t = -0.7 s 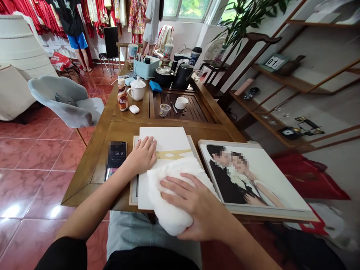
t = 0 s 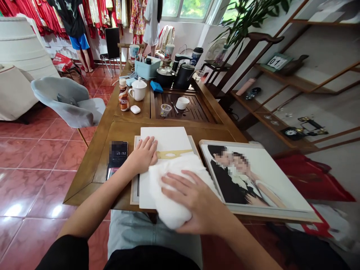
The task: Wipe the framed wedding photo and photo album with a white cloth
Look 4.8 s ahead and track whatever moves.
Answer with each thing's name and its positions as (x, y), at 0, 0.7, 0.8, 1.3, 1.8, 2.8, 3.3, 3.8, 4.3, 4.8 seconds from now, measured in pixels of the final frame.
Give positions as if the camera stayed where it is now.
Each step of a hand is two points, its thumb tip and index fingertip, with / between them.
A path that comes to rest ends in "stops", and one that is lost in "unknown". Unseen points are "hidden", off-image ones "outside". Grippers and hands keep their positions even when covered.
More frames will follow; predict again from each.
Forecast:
white cloth: (179, 188) (192, 158) (189, 152) (190, 152) (198, 148) (189, 135) (191, 151) (193, 181) (191, 170) (193, 175)
left hand: (155, 153)/(156, 142) (159, 154)/(156, 142) (160, 155)/(157, 142) (163, 159)/(158, 141) (163, 160)/(157, 141) (163, 161)/(158, 142) (162, 160)/(158, 142) (163, 159)/(157, 141) (159, 155)/(157, 142) (158, 154)/(156, 142)
right hand: (172, 225)/(162, 191) (197, 173)/(181, 155) (189, 167)/(172, 150) (191, 167)/(172, 155) (198, 161)/(179, 149) (182, 149)/(171, 137) (192, 168)/(174, 158) (193, 205)/(173, 189) (186, 189)/(170, 174) (189, 194)/(171, 177)

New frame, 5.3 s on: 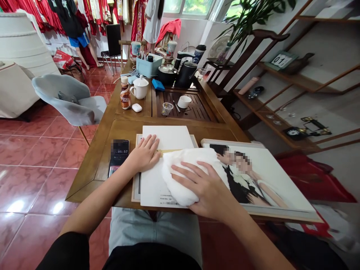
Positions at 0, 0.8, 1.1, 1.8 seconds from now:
white cloth: (192, 174) (191, 179) (194, 185) (209, 171)
right hand: (187, 195)/(170, 178) (184, 200)/(169, 183) (192, 208)/(173, 191) (215, 187)/(198, 170)

